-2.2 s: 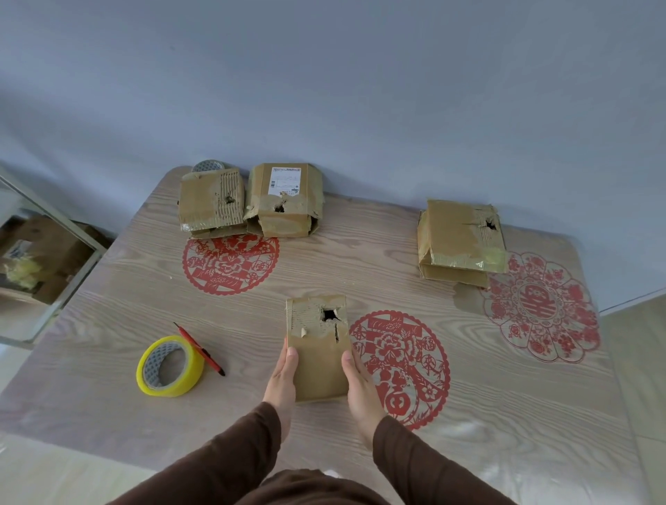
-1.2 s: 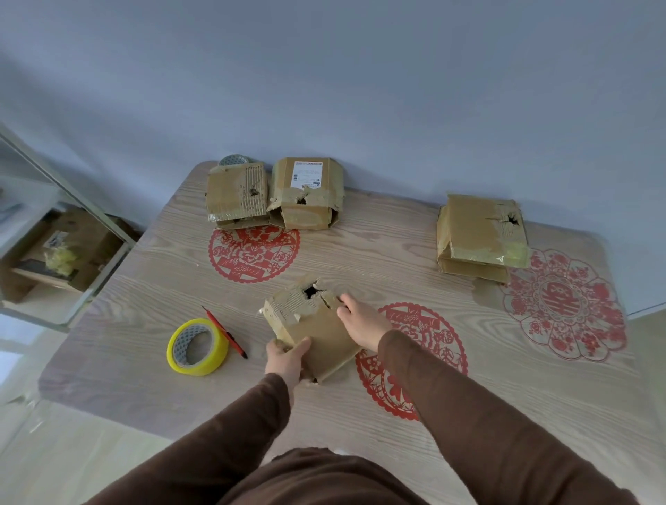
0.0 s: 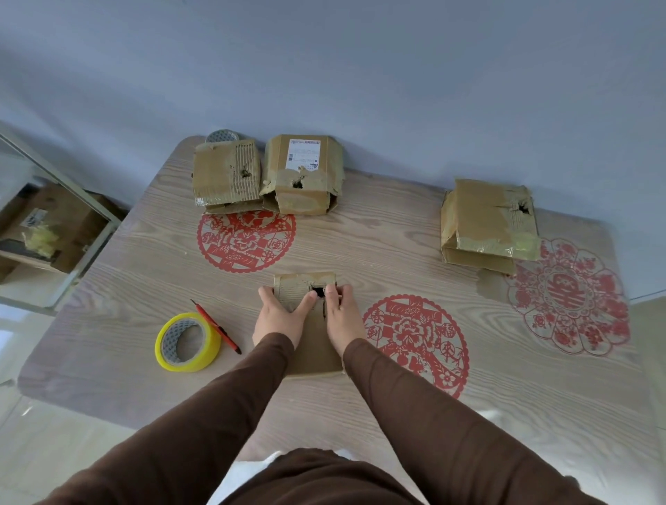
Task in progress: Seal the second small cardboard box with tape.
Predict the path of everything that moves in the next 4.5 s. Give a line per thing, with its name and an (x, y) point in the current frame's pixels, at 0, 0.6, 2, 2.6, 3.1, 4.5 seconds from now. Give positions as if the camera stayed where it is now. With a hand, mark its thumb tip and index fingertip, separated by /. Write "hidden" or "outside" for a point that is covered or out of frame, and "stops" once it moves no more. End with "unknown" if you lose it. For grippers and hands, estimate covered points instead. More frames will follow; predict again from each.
yellow tape roll: (188, 343) (188, 343) (188, 343) (188, 343) (185, 346) (255, 313)
red utility knife: (216, 327) (216, 327) (216, 327) (216, 327) (216, 328) (358, 303)
left hand: (315, 289)/(280, 294) (292, 307)/(281, 296) (296, 293)/(277, 297) (241, 336)/(226, 315) (221, 335)/(207, 318) (258, 265)/(256, 278)
right hand: (330, 283)/(330, 295) (334, 286)/(330, 299) (331, 291)/(333, 281) (281, 291)/(273, 264) (222, 348)/(217, 337) (349, 308)/(347, 308)

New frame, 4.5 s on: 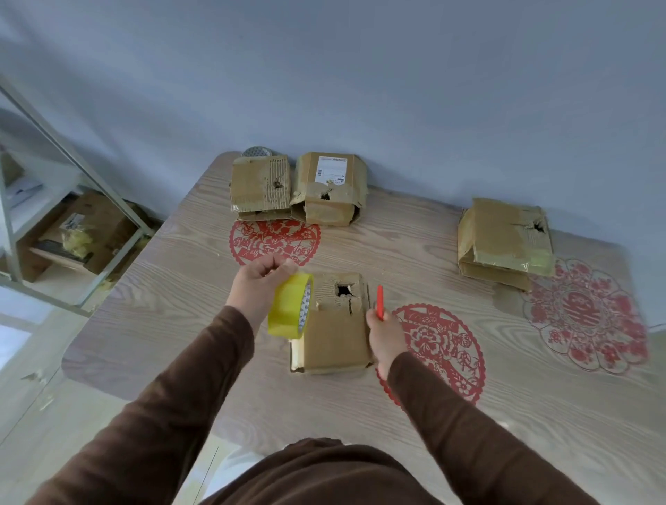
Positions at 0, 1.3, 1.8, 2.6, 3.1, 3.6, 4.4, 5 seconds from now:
small brown cardboard box: (331, 323) (282, 338) stops
yellow tape roll: (290, 305) (330, 332) (332, 346) (348, 403) (344, 398) (341, 388) stops
red utility knife: (380, 307) (350, 350) (355, 349) (358, 368) (347, 364) (344, 365) (342, 359) (343, 355)
left hand: (294, 262)/(293, 274) (316, 279)/(318, 286) (309, 290)/(307, 296) (302, 257)/(297, 268) (296, 268)/(290, 278) (310, 277)/(298, 285) (300, 333)/(291, 277) (305, 340)/(281, 286)
right hand: (371, 311)/(368, 313) (325, 349)/(339, 360) (337, 349)/(338, 365) (347, 362)/(336, 349) (338, 362)/(329, 347) (335, 361)/(330, 341) stops

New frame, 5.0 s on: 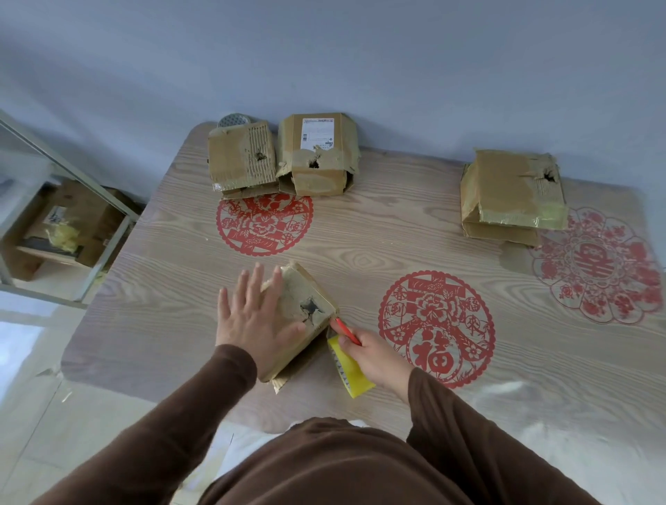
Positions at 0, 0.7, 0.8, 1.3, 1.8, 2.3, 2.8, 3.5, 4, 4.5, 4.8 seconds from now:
small brown cardboard box: (286, 323) (299, 324) (291, 315) (280, 303) (281, 300) (284, 298) (277, 304) (276, 286) (279, 287) (280, 282) (288, 290)
yellow tape roll: (351, 365) (350, 317) (344, 301) (313, 273) (354, 343) (351, 341) (318, 279) (315, 276) (319, 298) (348, 343) (343, 330)
red utility knife: (348, 333) (348, 275) (347, 262) (338, 253) (361, 306) (345, 314) (339, 271) (340, 281) (336, 286) (348, 315) (347, 298)
left hand: (306, 323)/(275, 268) (291, 340)/(298, 281) (284, 328)/(287, 275) (300, 304)/(279, 256) (311, 313)/(296, 255) (309, 310)/(306, 256) (286, 268)/(272, 233) (296, 321)/(270, 257) (286, 310)/(274, 255) (289, 305)/(278, 244) (296, 305)/(296, 244)
right hand: (336, 336)/(330, 321) (335, 286)/(324, 273) (333, 271)/(321, 259) (320, 257)/(314, 232) (350, 307)/(332, 297) (337, 315)/(327, 296) (323, 277)/(312, 242) (321, 281)/(319, 240) (320, 288)/(315, 256) (340, 314)/(331, 305) (335, 299)/(327, 285)

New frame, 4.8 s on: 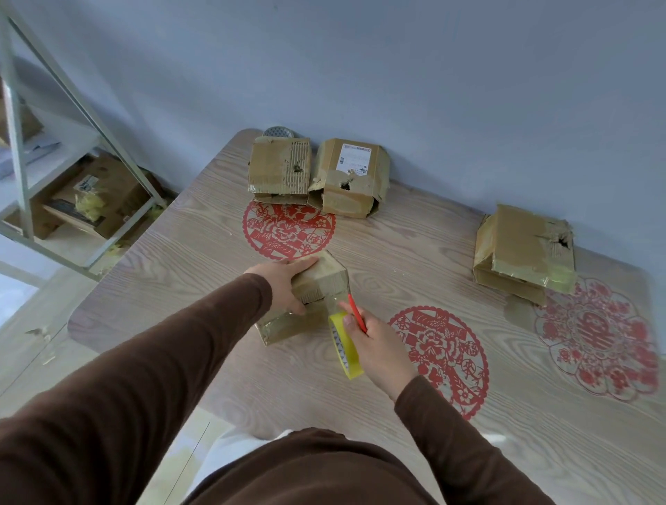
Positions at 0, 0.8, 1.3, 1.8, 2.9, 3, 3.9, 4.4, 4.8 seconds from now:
small brown cardboard box: (300, 297) (300, 281) stops
yellow tape roll: (348, 345) (328, 366) (320, 366) (321, 366) (316, 361) (309, 364) (294, 372) (316, 346) (323, 356)
red utility knife: (357, 314) (346, 347) (343, 347) (345, 319) (335, 291) (335, 296) (332, 291) (327, 361) (342, 364)
left hand: (305, 313)/(316, 256) (300, 322)/(315, 244) (326, 328)/(335, 336) (324, 328)/(333, 333) (325, 327)/(330, 332) (325, 325)/(326, 336) (305, 336)/(314, 340) (314, 309)/(324, 310) (321, 303)/(321, 305)
right hand: (347, 313)/(340, 299) (330, 353)/(329, 332) (328, 349)/(327, 326) (349, 316)/(357, 321) (325, 296)/(327, 272) (326, 298)/(328, 277) (320, 306)/(329, 278) (303, 355)/(329, 307) (311, 355)/(334, 305)

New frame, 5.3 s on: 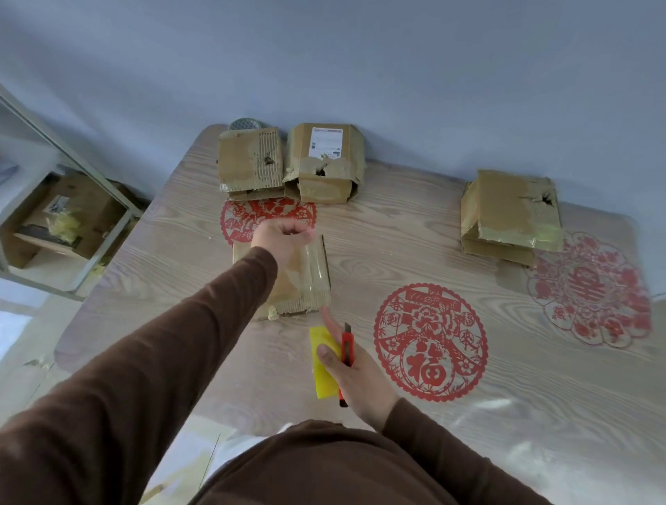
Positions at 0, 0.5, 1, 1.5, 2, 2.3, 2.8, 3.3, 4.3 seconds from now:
yellow tape roll: (325, 361) (324, 369) (324, 360) (324, 358) (352, 295) (336, 272) (330, 276) (342, 318) (316, 254)
red utility knife: (346, 364) (340, 361) (337, 354) (339, 351) (384, 288) (361, 263) (358, 266) (360, 311) (342, 253)
left hand: (314, 231)/(310, 233) (317, 220)/(314, 223) (310, 229)/(294, 215) (324, 279)/(320, 221) (293, 275)/(301, 244) (281, 251)/(285, 227) (307, 286)/(290, 247) (316, 284)/(306, 234) (311, 295)/(284, 231)
right hand: (320, 348)/(324, 311) (319, 338)/(322, 311) (318, 333)/(322, 307) (313, 330)/(318, 304) (347, 271)/(346, 242) (333, 261)/(325, 234) (331, 262)/(327, 233) (340, 308)/(338, 282) (317, 249)/(324, 214)

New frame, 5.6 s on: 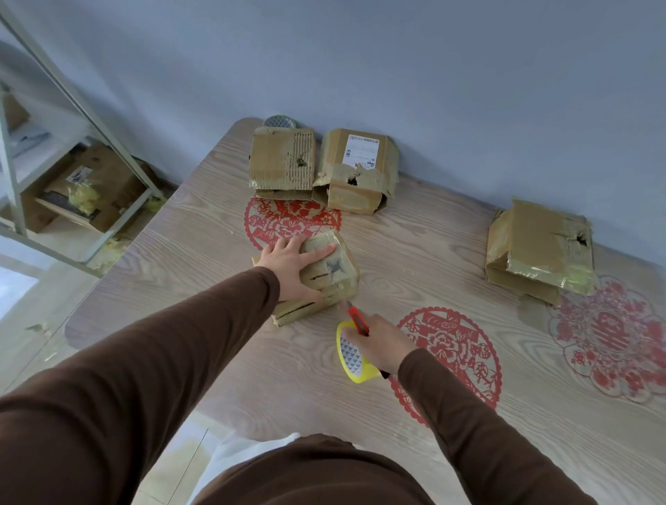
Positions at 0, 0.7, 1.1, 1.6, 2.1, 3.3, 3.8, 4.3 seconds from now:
yellow tape roll: (357, 352) (347, 302) (349, 341) (340, 355) (338, 355) (314, 356) (310, 355) (236, 339)
red utility knife: (364, 333) (371, 308) (366, 338) (361, 349) (355, 307) (346, 285) (341, 284) (387, 279)
left hand: (324, 295)/(333, 244) (327, 302)/(346, 249) (329, 286)/(359, 270) (340, 311)/(342, 324) (346, 319)/(352, 321) (329, 324)/(334, 328) (327, 320)/(329, 323) (244, 304)/(260, 307)
right hand: (341, 325)/(337, 316) (346, 282)/(356, 265) (343, 325)/(346, 310) (336, 334)/(343, 315) (357, 299)/(367, 313) (337, 293)/(339, 266) (341, 296)/(340, 260) (378, 271)/(373, 264)

